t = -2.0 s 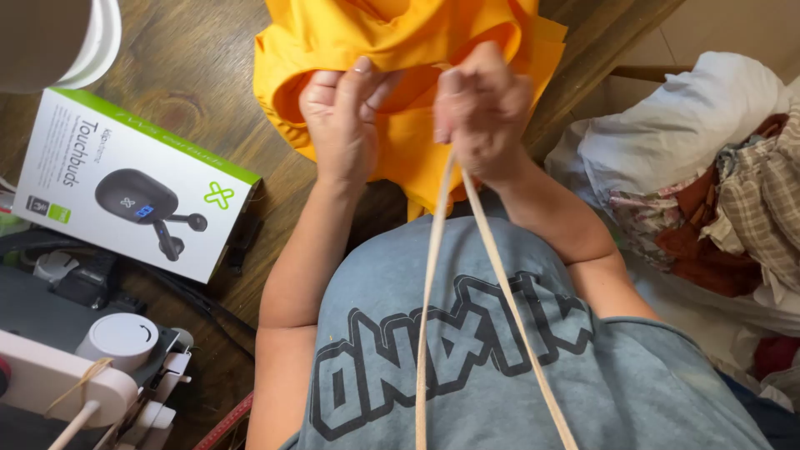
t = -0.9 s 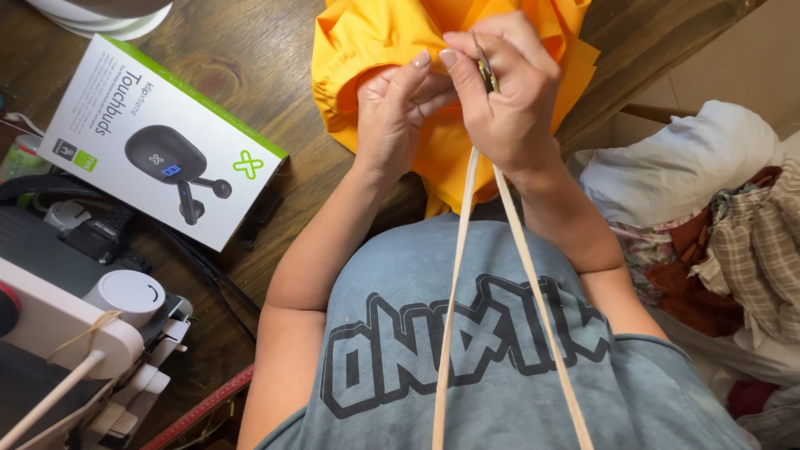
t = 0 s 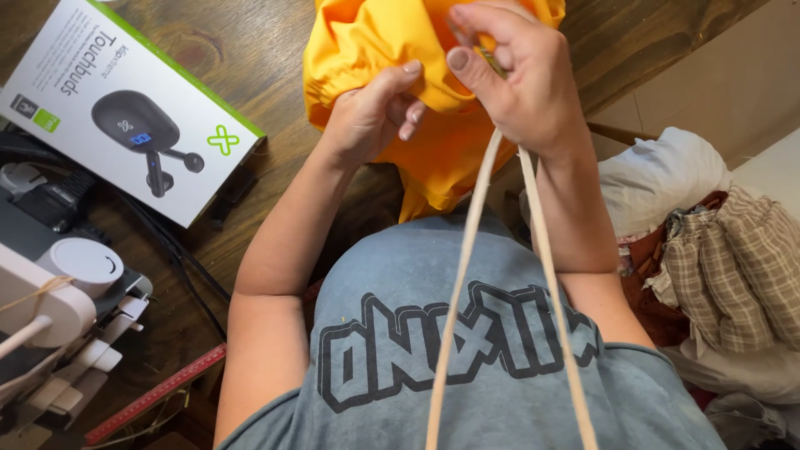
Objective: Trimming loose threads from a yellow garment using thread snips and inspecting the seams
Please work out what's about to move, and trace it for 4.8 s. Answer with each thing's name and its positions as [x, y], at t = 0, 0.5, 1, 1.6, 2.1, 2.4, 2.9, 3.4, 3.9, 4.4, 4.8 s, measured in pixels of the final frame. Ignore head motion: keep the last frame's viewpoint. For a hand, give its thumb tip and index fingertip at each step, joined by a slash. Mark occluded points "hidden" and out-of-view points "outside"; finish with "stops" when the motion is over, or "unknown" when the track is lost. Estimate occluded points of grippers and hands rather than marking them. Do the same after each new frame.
yellow garment: [431, 75] [413, 80] [404, 102] [415, 109] [412, 92] [409, 83] [392, 95] [392, 98] [392, 91] [406, 92] [407, 90]
green thread snips: [490, 59] [627, 53] [523, 137] [502, 87] [534, 165] [455, 161] [419, 92] [416, 88] [418, 97] [447, 103] [442, 99]
left hand: [418, 64]/[418, 81] [409, 66]/[363, 92] [392, 87]/[387, 67] [382, 56]/[377, 50] [381, 41]/[390, 80] [388, 52]/[406, 57] [382, 51]/[399, 72] [383, 51]/[392, 72] [390, 49]/[405, 117] [388, 49]/[408, 53] [419, 55]/[411, 79]
right hand: [453, 55]/[454, 14] [572, 31]/[585, 31] [489, 137]/[496, 132] [467, 85]/[490, 83] [521, 107]/[514, 131] [450, 172]/[431, 178] [409, 94]/[406, 92] [407, 92]/[405, 94] [419, 94]/[408, 116] [462, 81]/[431, 128] [461, 78]/[426, 122]

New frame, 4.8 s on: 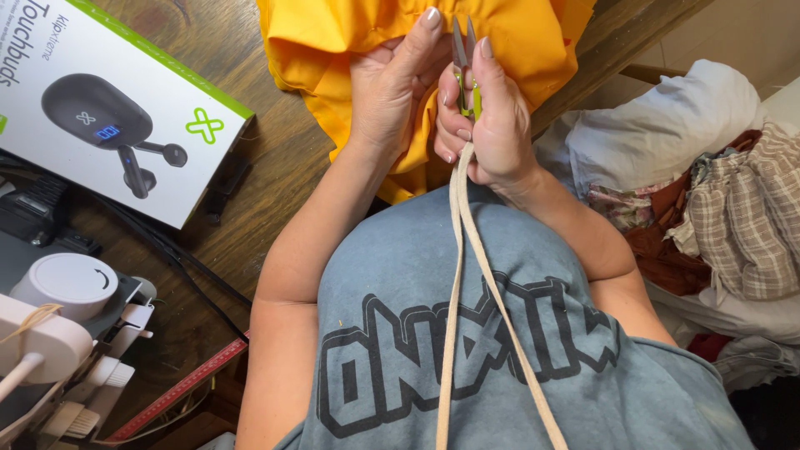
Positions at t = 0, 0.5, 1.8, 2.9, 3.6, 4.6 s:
green thread snips: [466, 70] [468, 71] [484, 80] [485, 77] [502, 85] [499, 79]
left hand: [436, 16]/[427, 48] [448, 26]/[423, 79] [442, 30]/[428, 51] [464, 37]/[454, 86] [451, 36]/[454, 56] [472, 41]/[438, 79]
right hand: [490, 43]/[446, 99] [492, 44]/[446, 101] [505, 54]/[467, 109] [508, 50]/[464, 102] [528, 63]/[481, 112] [525, 55]/[478, 104]

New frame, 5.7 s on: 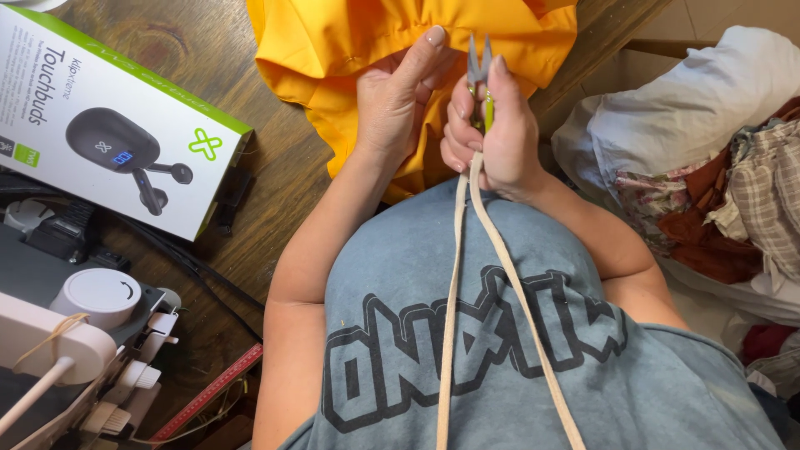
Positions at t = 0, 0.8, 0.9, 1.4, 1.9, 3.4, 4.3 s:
yellow garment: [406, 63] [404, 48] [404, 46] [410, 64] [408, 65] [405, 62] [401, 61]
green thread snips: [481, 85] [487, 79] [497, 85] [462, 178] stops
left hand: [441, 32]/[408, 70] [451, 47]/[445, 40] [448, 44]/[441, 45] [455, 32]/[437, 66] [451, 29]/[455, 41] [443, 19]/[454, 21] [311, 3]/outside
right hand: [501, 59]/[463, 115] [511, 49]/[468, 103] [528, 59]/[477, 110] [491, 89]/[496, 83] [490, 11]/[488, 23] [667, 14]/[650, 57] outside

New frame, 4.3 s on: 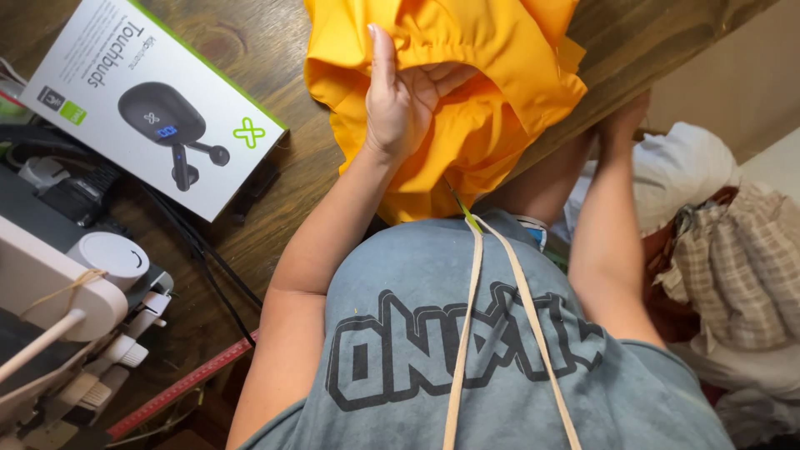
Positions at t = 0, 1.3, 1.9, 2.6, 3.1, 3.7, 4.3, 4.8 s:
yellow garment: [440, 94] [441, 96] [435, 98] [437, 102] [434, 94] [428, 77] stops
green thread snips: [466, 212] [466, 212] [455, 191] [539, 97] [526, 74] [451, 65] [467, 56] [452, 66]
left hand: [374, 34]/[450, 36] [415, 29]/[448, 31] [409, 38]/[432, 33] [379, 35]/[403, 37] [392, 37]/[418, 44] [410, 40]/[444, 54] [412, 39]/[419, 86] [427, 50]/[440, 91]
right hand: [628, 59]/[628, 66] [459, 32]/[455, 27] [452, 216]/[479, 197] [510, 105]/[518, 92] [512, 76]/[500, 75] [445, 71]/[446, 87] [458, 60]/[448, 79] [443, 72]/[451, 93]

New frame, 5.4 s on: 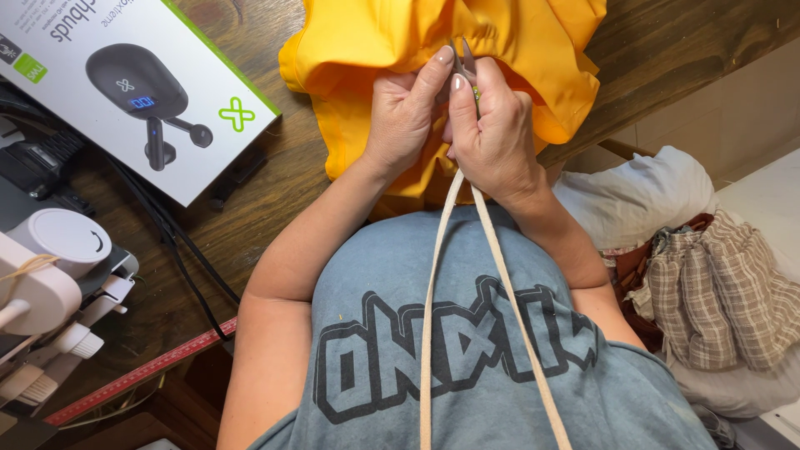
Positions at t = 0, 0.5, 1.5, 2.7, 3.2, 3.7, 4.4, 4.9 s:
yellow garment: [438, 81] [438, 80] [435, 77] [437, 77] [438, 78] [443, 77] [455, 58] [456, 52]
green thread snips: [468, 72] [464, 71] [462, 86] [464, 96] [468, 95] [470, 95] [550, 49] [538, 60]
left hand: [448, 53]/[470, 90] [445, 53]/[468, 96] [431, 46]/[446, 69] [434, 47]/[427, 101] [434, 47]/[443, 103] [441, 49]/[441, 97] [439, 39]/[428, 23] [432, 6]/[416, 23]
right hand: [460, 79]/[459, 92] [455, 77]/[456, 97] [481, 54]/[440, 103] [479, 65]/[446, 110] [485, 68]/[450, 108] [487, 68]/[450, 109] [524, 37]/[533, 49] [478, 84]/[535, 73]

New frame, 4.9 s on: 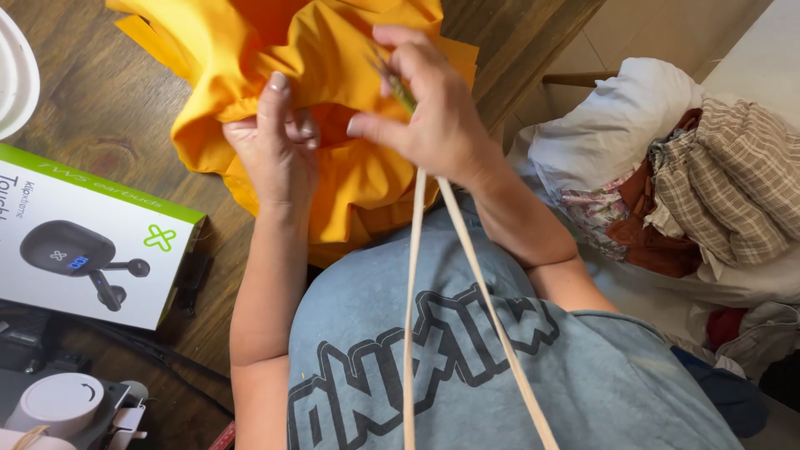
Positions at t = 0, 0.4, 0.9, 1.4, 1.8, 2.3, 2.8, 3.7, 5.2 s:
yellow garment: [319, 106] [321, 118] [325, 136] [338, 143] [327, 148] [338, 136] [342, 123] [334, 158] [306, 165]
green thread snips: [394, 81] [385, 88] [431, 57] [406, 81] [388, 99] [417, 128] [406, 208] stops
left hand: [279, 78]/[276, 96] [288, 79]/[292, 83] [287, 95]/[297, 78] [311, 147]/[319, 117] [306, 163]/[330, 120] [358, 123]/[330, 112] [353, 131]/[353, 104] [336, 145]/[343, 76] [293, 134]/[280, 124]
right hand: [352, 123]/[394, 95] [370, 93]/[377, 79] [391, 56]/[402, 50] unknown

